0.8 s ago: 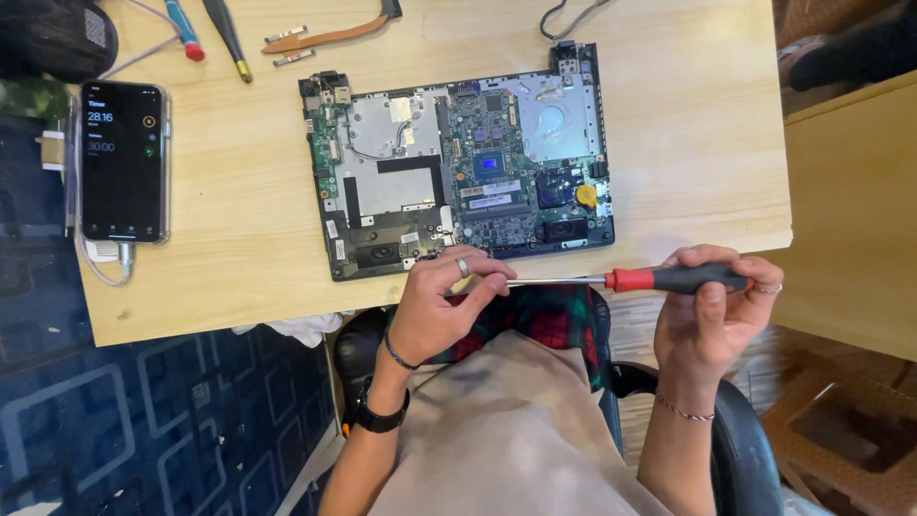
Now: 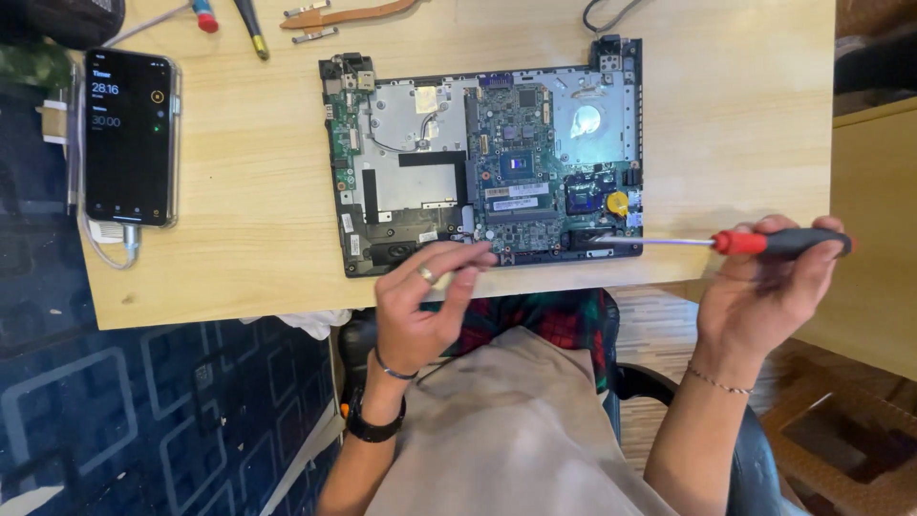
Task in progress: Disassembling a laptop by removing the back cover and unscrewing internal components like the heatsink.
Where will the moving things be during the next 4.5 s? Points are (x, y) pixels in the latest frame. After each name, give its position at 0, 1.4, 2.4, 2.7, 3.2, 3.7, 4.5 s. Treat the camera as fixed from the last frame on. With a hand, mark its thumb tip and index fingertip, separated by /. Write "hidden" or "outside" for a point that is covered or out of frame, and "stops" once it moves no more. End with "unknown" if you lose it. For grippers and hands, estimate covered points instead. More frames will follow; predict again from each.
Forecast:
red and black screwdriver: (734, 242) outside outside outside outside outside (727, 108)
left hand: (474, 269)/(487, 249) (502, 80)/(494, 88) (485, 91)/(472, 102) (481, 86)/(476, 101) (489, 94)/(480, 96) (474, 86)/(475, 105) (469, 90)/(470, 110)
right hand: (834, 248)/(818, 223) outside outside outside unknown

